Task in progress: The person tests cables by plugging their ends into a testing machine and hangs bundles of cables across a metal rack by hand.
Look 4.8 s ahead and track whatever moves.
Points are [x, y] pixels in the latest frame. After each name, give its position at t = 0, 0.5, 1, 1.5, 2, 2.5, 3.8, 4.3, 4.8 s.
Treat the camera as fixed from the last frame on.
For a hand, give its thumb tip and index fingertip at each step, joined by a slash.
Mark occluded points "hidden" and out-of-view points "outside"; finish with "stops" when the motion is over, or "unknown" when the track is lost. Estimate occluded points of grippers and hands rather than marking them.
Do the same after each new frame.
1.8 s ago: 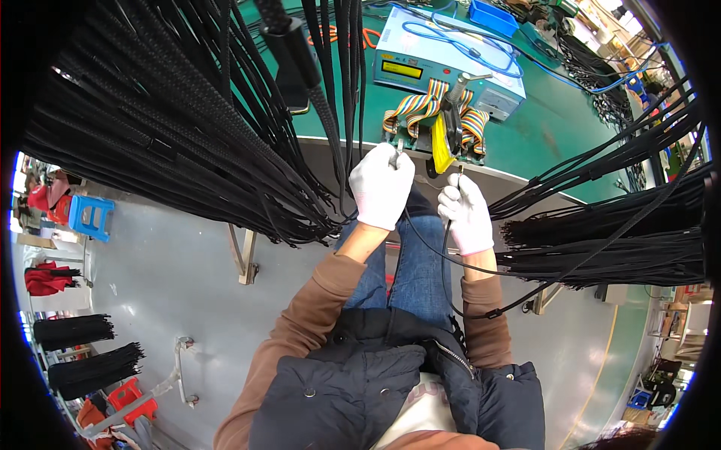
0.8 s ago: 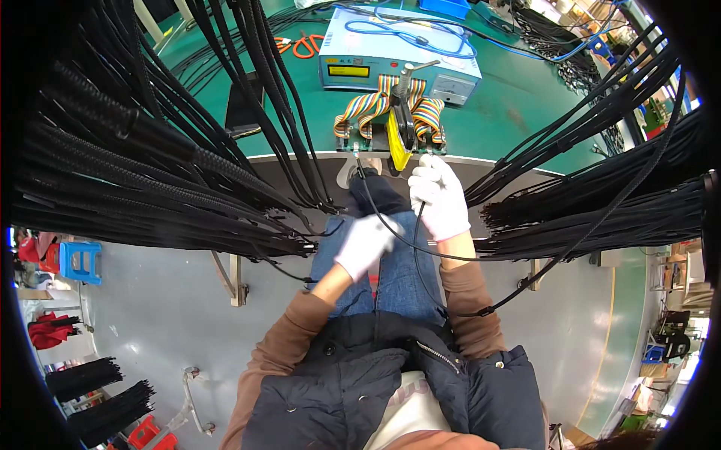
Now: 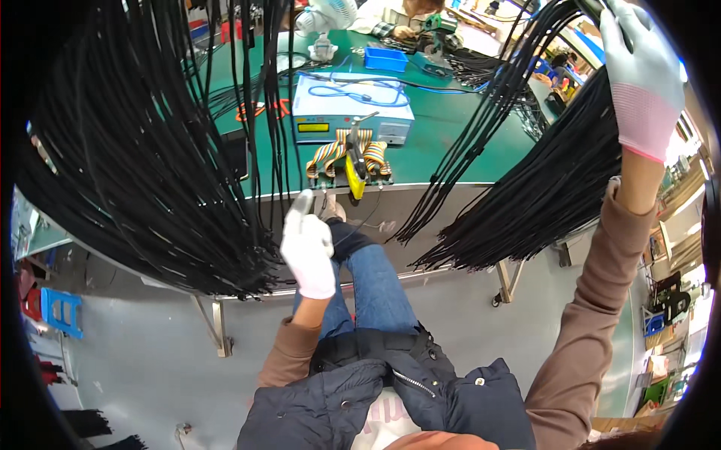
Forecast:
black braided cable: [291, 79] [275, 104] [253, 151] [289, 160] hidden hidden hidden hidden hidden
black braided cable: [530, 28] [398, 81] [432, 104] [439, 117] [476, 155] [481, 180] [370, 110] [341, 122] [342, 76]
left hand: [305, 217]/[308, 192] [321, 201]/[320, 193] [327, 209]/[333, 213] [374, 261]/[382, 268] [377, 263]/[384, 263] [331, 222]/[343, 219] [327, 198]/[326, 201] [336, 246]/[342, 244] [287, 198]/[288, 177]
right hand: [617, 21]/outside [373, 170]/[375, 156] [382, 193]/[371, 200] [394, 220]/[386, 210] [390, 238]/[381, 229] [406, 200]/[395, 198] [382, 200]/[383, 199] [381, 196]/[384, 196] [506, 110]/[515, 89]

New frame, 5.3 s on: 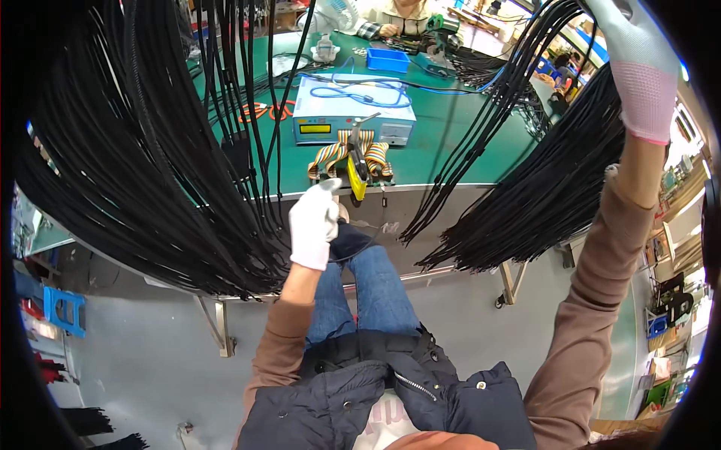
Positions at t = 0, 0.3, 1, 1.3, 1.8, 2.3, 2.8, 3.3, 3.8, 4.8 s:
black braided cable: [297, 62] [300, 72] [333, 66] [349, 66] [298, 103] hidden hidden hidden hidden hidden
black braided cable: [535, 28] [465, 77] [502, 39] [471, 40] outside outside outside outside hidden hidden
large bundle of black cables: [146, 169] [146, 169] [146, 169] [146, 169] [146, 169] [146, 169] [129, 150] [153, 146] [152, 144] [133, 164]
dense bundle of black cables: [552, 186] [552, 186] [552, 186] [552, 186] [552, 186] [552, 186] [552, 186] [552, 186] [552, 186] [553, 152]
left hand: [324, 194]/[334, 181] [324, 200]/[327, 191] [377, 269]/[370, 269] [397, 293]/[389, 287] [328, 319]/[318, 298] [312, 328]/[305, 313] [237, 317]/[231, 287] unknown
right hand: outside [390, 146]/[392, 124] [424, 222]/[418, 228] [453, 234]/[495, 196] [458, 44]/[462, 14] [272, 32]/[271, 22] outside/[204, 2] outside unknown

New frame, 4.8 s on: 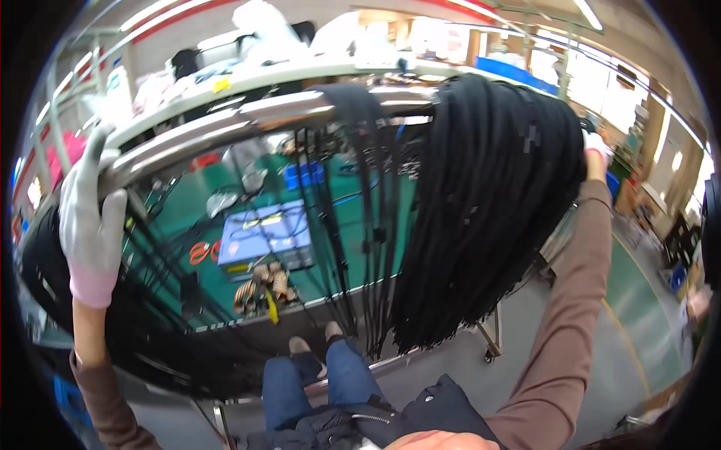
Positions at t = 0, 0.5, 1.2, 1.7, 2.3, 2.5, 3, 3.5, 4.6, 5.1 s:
black braided cable: hidden [242, 234] [349, 259] [393, 267] [385, 282] [400, 282] [396, 276] [368, 260] [350, 219] [251, 261]
large bundle of black cables: [118, 309] [136, 324] [130, 319] stops
dense bundle of black cables: [490, 197] [441, 241] [419, 272] stops
left hand: [105, 192]/[102, 141] [95, 228]/[77, 187] [309, 355]/[322, 356] [306, 358]/[313, 353] [284, 343]/[287, 337] [270, 331]/[275, 328] [263, 323]/[267, 322] [263, 325]/[269, 325] [354, 382]/[354, 377] [209, 347]/[208, 325]
right hand: [584, 126]/[589, 139] [463, 118]/[452, 73] [297, 387]/[291, 384] [315, 357]/[313, 350] [300, 357]/[298, 356] [313, 335]/[305, 336] [317, 329]/[308, 329] [310, 318]/[312, 316] [305, 308]/[310, 307] [391, 75]/[391, 60]

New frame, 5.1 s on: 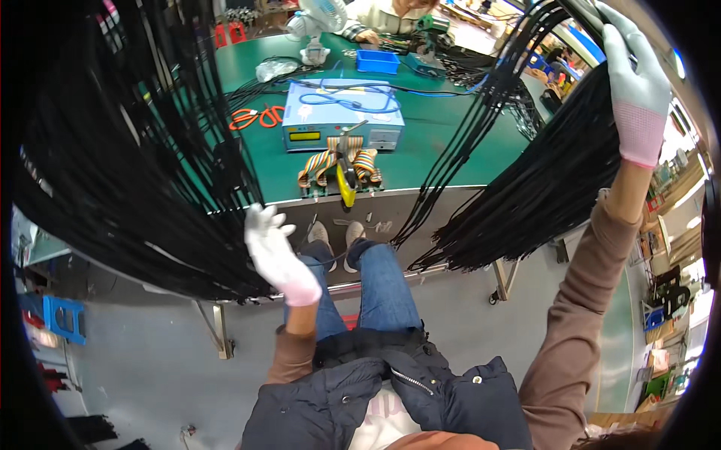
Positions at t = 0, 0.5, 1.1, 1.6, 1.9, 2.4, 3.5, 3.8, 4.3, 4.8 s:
black braided cable: [365, 122] [124, 198] [115, 312] [255, 167] hidden hidden hidden hidden hidden hidden
black braided cable: [530, 28] [420, 77] [432, 94] [430, 110] [492, 196] [496, 221] [506, 226] [517, 229] [505, 219] [433, 298]
left hand: [256, 234]/[256, 204] [403, 194]/[406, 165] [317, 199]/[325, 201] [346, 254]/[352, 261] [349, 249]/[357, 250] [341, 248]/[351, 247] [317, 204]/[333, 204] [314, 204]/[331, 204] [354, 268]/[358, 266] [367, 270]/[366, 259]
right hand: [617, 36]/[615, 25] outside [376, 201]/[369, 203] [360, 231]/[352, 224] [356, 328]/[339, 318] [370, 272]/[362, 254] [373, 211]/[371, 210] [378, 208]/[380, 209] [371, 205]/[372, 210] [412, 192]/[411, 187]

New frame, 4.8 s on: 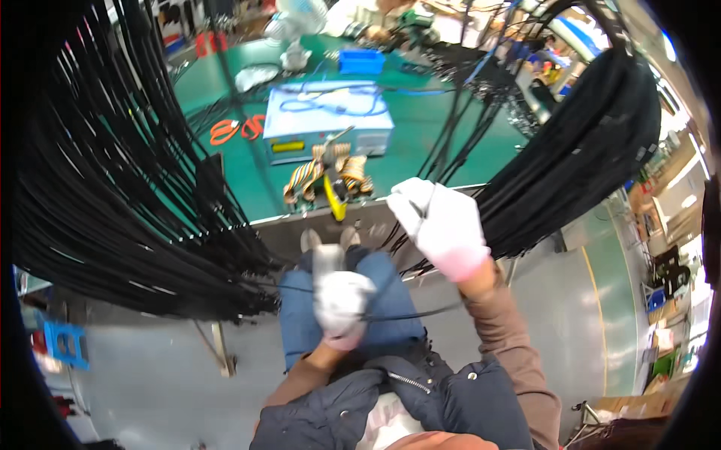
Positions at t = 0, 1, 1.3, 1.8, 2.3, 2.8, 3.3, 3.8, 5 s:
black braided cable: [439, 309] [212, 135] [208, 154] [250, 143] hidden hidden hidden hidden hidden
black braided cable: hidden [476, 88] [429, 84] [423, 96] [475, 190] [504, 198] [515, 215] [469, 193] [217, 88]
left hand: [368, 283]/[366, 270] [283, 221]/[294, 215] [310, 212]/[326, 219] [351, 259]/[358, 265] [355, 264]/[362, 263] [334, 235]/[341, 232] [310, 216]/[322, 214] [305, 210]/[316, 208] [238, 246]/[241, 221]
right hand: [413, 200]/[412, 194] [382, 201]/[375, 202] [370, 211]/[361, 212] [360, 280]/[350, 275] [374, 268]/[369, 256] [360, 247]/[352, 245] [372, 224]/[359, 226] [374, 214]/[374, 215] [623, 83]/[636, 67]

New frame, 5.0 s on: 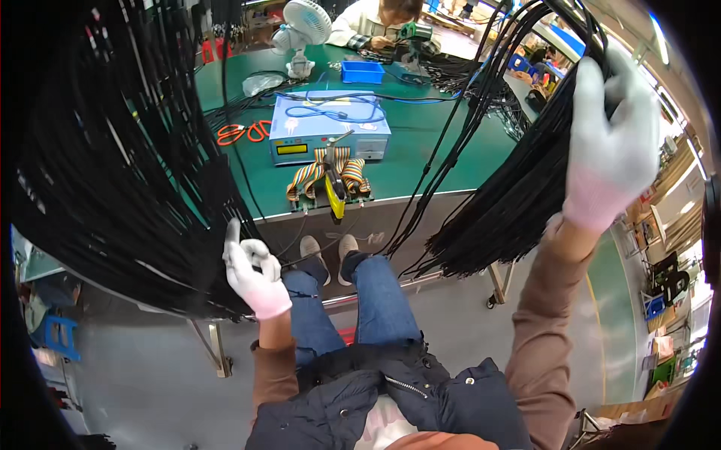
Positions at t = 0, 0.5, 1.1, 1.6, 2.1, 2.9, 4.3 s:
black braided cable: [225, 90] [235, 179] [232, 132] [286, 148] [286, 148] [286, 148] hidden
black braided cable: [507, 28] [411, 62] [408, 107] [413, 120] [472, 192] [473, 200] [440, 178]
left hand: [238, 240]/[242, 217] [319, 221]/[329, 210] [312, 226]/[322, 233] [348, 259]/[358, 261] [349, 258]/[357, 257] [315, 222]/[320, 224] [406, 305]/[408, 301]
right hand: [591, 74]/[602, 58] [395, 122]/[404, 96] [364, 217]/[355, 226] [357, 280]/[348, 272] [367, 242]/[359, 238] [375, 219]/[363, 220] [395, 195]/[401, 189]

